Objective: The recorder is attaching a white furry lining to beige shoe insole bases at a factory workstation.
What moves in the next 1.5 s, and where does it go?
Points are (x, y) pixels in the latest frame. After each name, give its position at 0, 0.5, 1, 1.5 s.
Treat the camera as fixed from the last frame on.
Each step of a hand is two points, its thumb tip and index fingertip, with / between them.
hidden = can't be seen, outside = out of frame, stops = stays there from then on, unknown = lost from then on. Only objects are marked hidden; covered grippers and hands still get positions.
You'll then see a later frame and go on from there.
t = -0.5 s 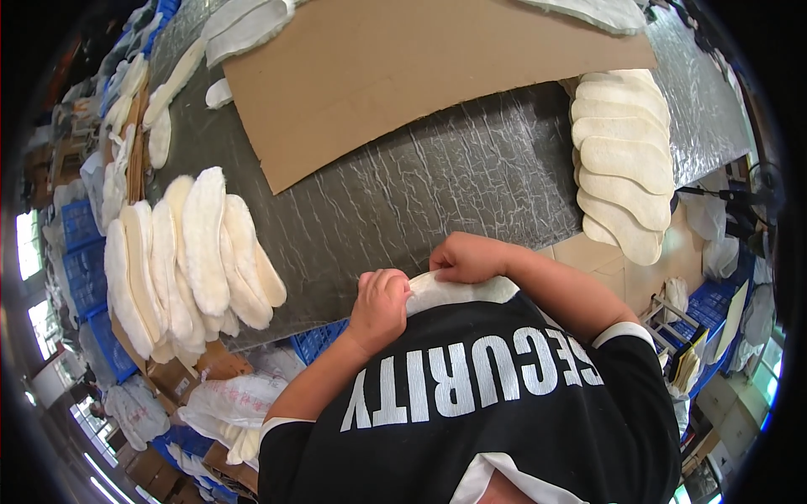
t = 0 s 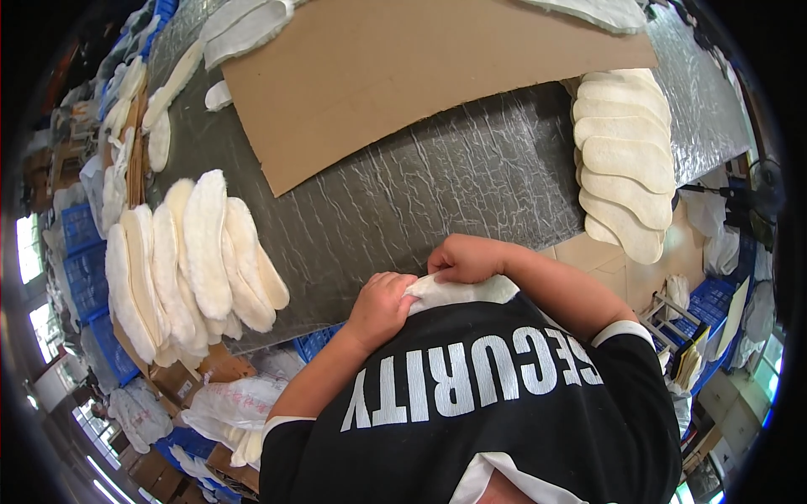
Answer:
beige insole with white furry lining: (451, 291) (428, 252) (438, 223) (444, 221)
left hand: (415, 300)/(413, 280) (385, 272)/(390, 260) (440, 247)/(417, 202) (446, 254)/(426, 215)
right hand: (439, 284)/(436, 283) (483, 262)/(471, 249) (431, 217)/(425, 182) (486, 191)/(483, 171)

